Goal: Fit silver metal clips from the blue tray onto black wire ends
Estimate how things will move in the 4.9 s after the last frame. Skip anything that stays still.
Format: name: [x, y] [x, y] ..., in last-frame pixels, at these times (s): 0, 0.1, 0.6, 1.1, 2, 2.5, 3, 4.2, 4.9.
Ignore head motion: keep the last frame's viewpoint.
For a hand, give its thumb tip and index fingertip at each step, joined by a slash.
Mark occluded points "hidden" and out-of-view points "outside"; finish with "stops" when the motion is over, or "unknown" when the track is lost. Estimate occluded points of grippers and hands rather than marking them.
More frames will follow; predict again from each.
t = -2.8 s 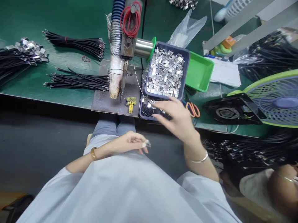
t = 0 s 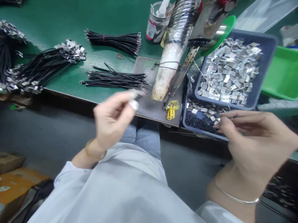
short black wire: [135, 97] [146, 113] [154, 119] [154, 123] [150, 126] [150, 122] [151, 122] [149, 114] [152, 109]
silver metal clip: [217, 122] [207, 129] [170, 116] [168, 118] [164, 118] [173, 118] [168, 119] [165, 111] [166, 106]
left hand: [145, 107]/[141, 105] [155, 114]/[150, 114] [175, 121]/[163, 123] [177, 128]/[164, 125] [171, 131]/[163, 129] [167, 123]/[162, 123] [167, 128]/[163, 128] [162, 114]/[160, 116] [164, 109]/[163, 113]
right hand: [217, 115]/[223, 124] [204, 122]/[215, 130] [172, 119]/[170, 120] [171, 122]/[167, 122] [164, 123]/[165, 124] [176, 124]/[178, 125] [174, 122]/[176, 124] [167, 119]/[168, 121] [167, 113]/[166, 118]

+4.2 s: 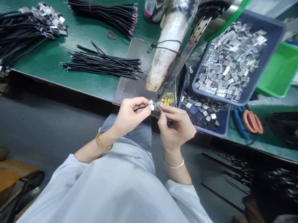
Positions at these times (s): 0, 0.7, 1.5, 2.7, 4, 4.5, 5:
short black wire: [141, 108] [144, 102] [143, 107] [144, 102] [133, 122] [141, 127] [147, 117]
silver metal clip: [158, 105] [160, 99] [160, 104] [161, 101] [153, 114] [162, 131] [166, 112]
tiny black component with leads: hidden hidden hidden hidden hidden [199, 107] [217, 111]
left hand: [155, 108]/[153, 110] [157, 102]/[155, 107] [154, 107]/[157, 112] [155, 102]/[158, 107] [143, 120]/[151, 121] [155, 129]/[154, 135] [163, 119]/[155, 119]
right hand: [159, 113]/[160, 116] [160, 107]/[158, 113] [161, 108]/[163, 112] [162, 105]/[161, 111] [148, 119]/[148, 121] [197, 104]/[193, 109] [213, 110]/[214, 115]

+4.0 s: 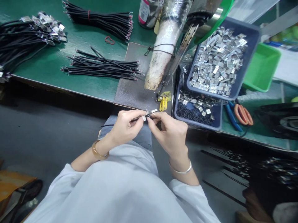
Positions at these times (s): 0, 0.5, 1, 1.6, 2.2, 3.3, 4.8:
short black wire: [135, 120] [144, 124] [148, 114] [152, 120] [146, 117] [141, 106] [144, 111]
silver metal clip: [154, 111] [163, 126] [166, 108] [168, 115] [165, 111] [158, 103] [156, 105]
tiny black component with leads: hidden [195, 104] [211, 105] [170, 111] [178, 121] [161, 105] [158, 105]
left hand: [144, 118]/[152, 119] [156, 126]/[156, 131] [163, 115]/[156, 116] [161, 119]/[160, 123] [159, 117]/[158, 117] [152, 104]/[155, 106] [150, 107]/[152, 113]
right hand: [149, 117]/[149, 118] [193, 101]/[190, 105] [208, 105]/[209, 109] [170, 111]/[167, 122] [196, 113]/[199, 110] [160, 107]/[160, 110] [158, 108]/[158, 110]

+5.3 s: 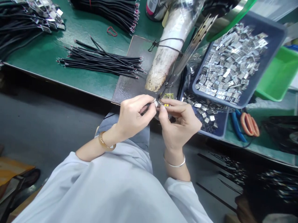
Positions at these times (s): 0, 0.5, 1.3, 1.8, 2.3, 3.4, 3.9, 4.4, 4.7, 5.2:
short black wire: [144, 110] [145, 109] [145, 109] [144, 111] [129, 122] [135, 114] [141, 119] [140, 116] [142, 114] [142, 116]
silver metal clip: [157, 104] [156, 104] [156, 105] [155, 110] hidden hidden hidden hidden hidden hidden
silver metal clip: hidden hidden hidden hidden hidden hidden [228, 76] [236, 76] [186, 114] [171, 111]
left hand: [153, 102]/[154, 109] [152, 103]/[153, 110] [152, 104]/[153, 112] [152, 109]/[152, 116] [143, 152]/[142, 162] [143, 118]/[140, 118] [155, 124]/[151, 121] [160, 122]/[150, 117] [163, 118]/[151, 114] [163, 118]/[155, 116]
right hand: [160, 107]/[161, 110] [158, 107]/[159, 111] [159, 107]/[158, 111] [158, 113]/[159, 115] [152, 130]/[156, 136] [205, 112]/[210, 118] [227, 73]/[228, 81] [239, 75]/[245, 80] [187, 113]/[192, 119] [171, 115]/[169, 118]

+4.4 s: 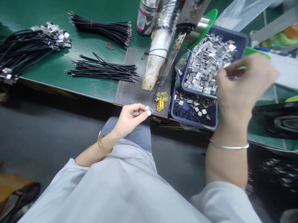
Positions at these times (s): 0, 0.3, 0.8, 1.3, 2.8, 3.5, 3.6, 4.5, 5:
short black wire: [141, 113] [142, 110] [142, 113] [142, 114] [140, 105] [142, 100] [142, 100] [142, 104] [142, 105]
silver metal clip: [217, 74] [178, 107] [166, 106] [157, 110] [155, 103] [157, 97] [157, 98] [155, 101] [159, 104]
left hand: [158, 115]/[149, 113] [160, 111]/[150, 111] [160, 112]/[153, 112] [158, 116]/[157, 117] [155, 105]/[153, 109] [155, 99]/[154, 103] [154, 99]/[154, 103] [150, 103]/[154, 107] [151, 105]/[155, 108]
right hand: [219, 73]/[223, 76] [179, 106]/[184, 110] [166, 109]/[165, 111] [157, 112]/[158, 113] [155, 111]/[156, 114] [158, 103]/[157, 105] [157, 103]/[157, 106] [156, 103]/[157, 106] [160, 106]/[161, 109]

